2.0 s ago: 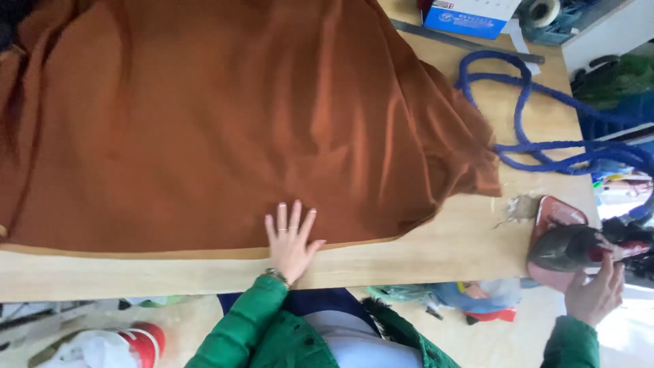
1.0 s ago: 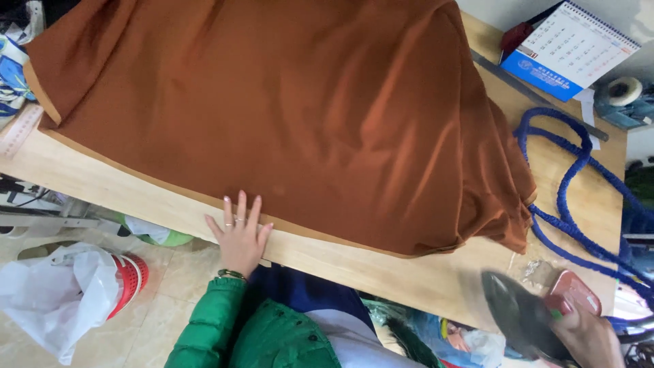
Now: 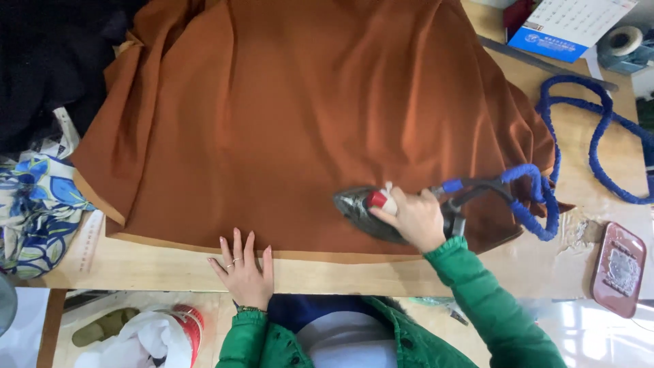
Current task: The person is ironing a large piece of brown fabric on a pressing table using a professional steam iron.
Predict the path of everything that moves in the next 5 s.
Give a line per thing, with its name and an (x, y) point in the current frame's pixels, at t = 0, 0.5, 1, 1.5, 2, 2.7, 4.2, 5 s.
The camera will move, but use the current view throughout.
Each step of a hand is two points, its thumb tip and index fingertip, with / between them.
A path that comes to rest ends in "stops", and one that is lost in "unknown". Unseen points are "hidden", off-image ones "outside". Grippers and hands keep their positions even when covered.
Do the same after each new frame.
steam iron with red handle: (388, 215) (398, 144) (395, 239) (401, 181) (380, 246) (370, 229) (292, 236) (288, 234)
left hand: (269, 247)/(252, 234) (266, 246)/(253, 236) (291, 250)/(286, 240) (284, 252)/(279, 245) (276, 251)/(272, 244) (219, 251)/(209, 241) (161, 240)/(146, 241) (158, 242)/(143, 241)
right hand: (372, 211)/(394, 197) (383, 122)/(405, 110) (379, 244)/(401, 229) (383, 170)/(408, 157) (361, 252)/(384, 236) (346, 225)/(369, 206) (263, 245)/(283, 219) (258, 244)/(279, 219)

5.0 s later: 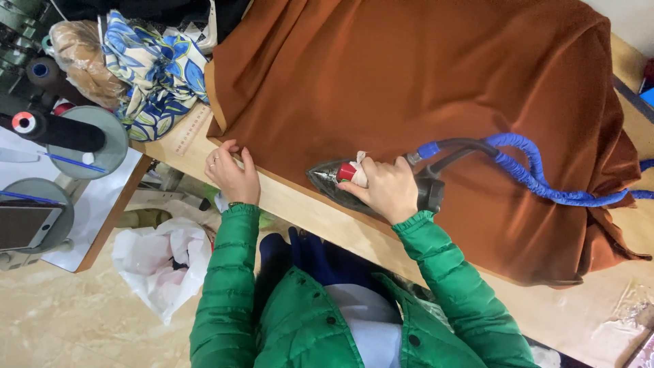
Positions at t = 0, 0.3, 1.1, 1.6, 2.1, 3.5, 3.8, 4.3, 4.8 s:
steam iron with red handle: (366, 186) (352, 186) (432, 122) (424, 160) (474, 83) (445, 134) (461, 93) (492, 44) (462, 85)
left hand: (245, 150)/(235, 143) (246, 150)/(235, 142) (260, 147)/(250, 139) (377, 220)/(379, 190) (382, 210)/(375, 192) (411, 228)/(426, 200) (412, 225)/(427, 201) (411, 221)/(430, 197) (416, 223)/(432, 197)
right hand: (340, 184)/(366, 169) (325, 182)/(351, 165) (414, 94)/(444, 91) (403, 142)/(432, 139) (466, 43)/(491, 49) (425, 123)/(453, 112) (444, 73)/(474, 57) (484, 7)/(507, 10) (444, 70)/(472, 55)

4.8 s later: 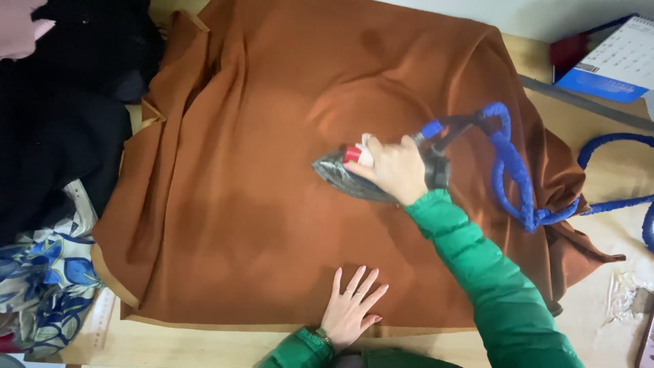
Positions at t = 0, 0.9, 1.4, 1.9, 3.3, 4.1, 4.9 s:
steam iron with red handle: (370, 174) (369, 178) (338, 159) (349, 198) (349, 233) (393, 198) (407, 178)
left hand: (380, 317)/(387, 285) (379, 317)/(386, 285) (380, 317)/(387, 285) (379, 316)/(386, 284) (381, 333)/(385, 301) (379, 339)/(387, 313) (382, 331)/(386, 319)
right hand: (347, 165)/(370, 140) (345, 176)/(364, 142) (316, 144)/(316, 147) (322, 197)/(337, 170) (317, 247)/(338, 214) (373, 190)/(394, 164) (387, 163)/(411, 144)

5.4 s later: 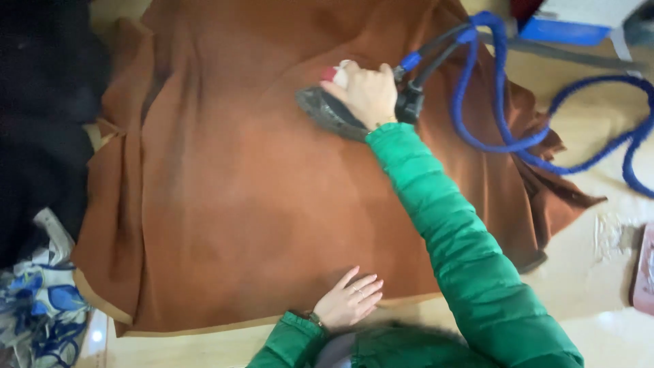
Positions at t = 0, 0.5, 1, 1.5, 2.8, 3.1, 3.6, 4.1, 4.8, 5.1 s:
steam iron with red handle: (350, 108) (348, 118) (348, 118) (348, 118) (354, 119) (354, 127) (355, 152) (320, 94) (300, 144) (277, 118)
pink rectangular iron rest pad: (644, 270) (644, 270) (644, 270) (643, 273) (573, 268) stops
left hand: (376, 305)/(379, 295) (372, 300)/(380, 289) (389, 314)/(387, 285) (392, 302)/(386, 277) (283, 236)/(275, 214) (265, 117)/(268, 100) (227, 58)/(207, 41) (284, 223)/(264, 198) (276, 238)/(255, 216) (276, 239)/(254, 217)
right hand: (322, 85)/(345, 68) (506, 222)/(537, 209) (646, 328)/(642, 328) (642, 319)/(651, 315) (340, 113)/(356, 82) (325, 114)/(346, 87) (323, 160)/(346, 134) (282, 74)/(310, 51) (263, 141)/(289, 110) (232, 108)/(262, 77)

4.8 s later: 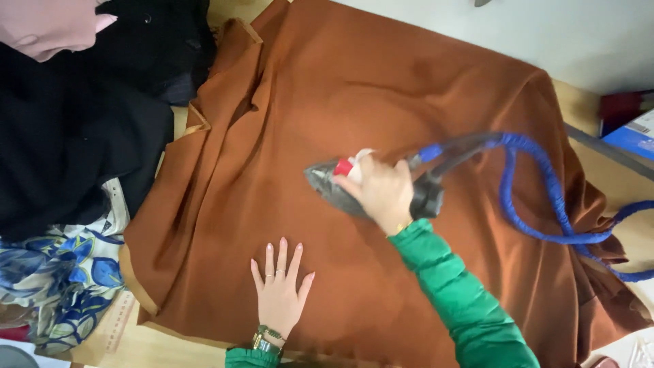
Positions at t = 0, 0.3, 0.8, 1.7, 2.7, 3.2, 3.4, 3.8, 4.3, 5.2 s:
steam iron with red handle: (364, 188) (350, 158) (351, 134) (345, 194) (380, 130) (400, 203) (415, 164) (418, 165) (423, 149) (411, 215)
left hand: (312, 273)/(300, 245) (313, 274)/(299, 247) (311, 272)/(298, 246) (312, 273)/(301, 249) (310, 276)/(305, 257) stops
right hand: (334, 178)/(368, 156) (315, 139)/(355, 120) (318, 108)/(351, 100) (312, 186)/(340, 158) (356, 100)/(384, 93) (378, 188)/(405, 176) (396, 141)/(422, 130) (400, 140)/(425, 132) (407, 119)/(430, 116) (390, 198)/(416, 186)

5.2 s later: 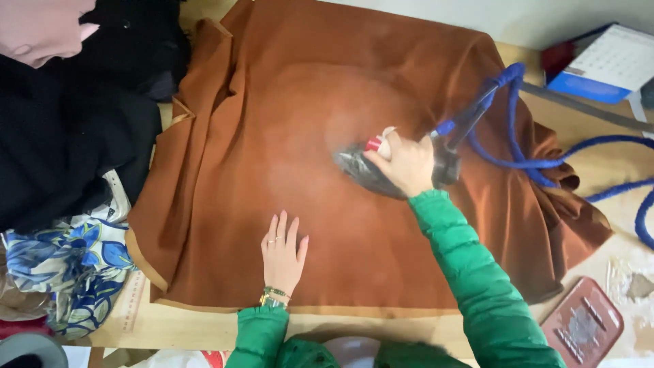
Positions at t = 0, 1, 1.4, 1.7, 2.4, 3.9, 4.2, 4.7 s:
steam iron with red handle: (388, 169) (414, 213) (406, 289) (406, 296) (392, 288) (321, 297) (327, 254) (350, 275)
left hand: (307, 237)/(297, 220) (332, 300)/(321, 272) (333, 311)/(316, 290) (335, 318)/(317, 300) (316, 315)/(304, 302) (270, 334)/(253, 325) (296, 332)/(279, 316) (289, 316)/(277, 299)
right hand: (366, 154)/(388, 140) (390, 199)/(417, 189) (379, 297)/(402, 277) (379, 305)/(403, 284) (363, 296)/(387, 274) (292, 305)/(316, 281) (295, 253)/(319, 229) (321, 282)/(343, 255)

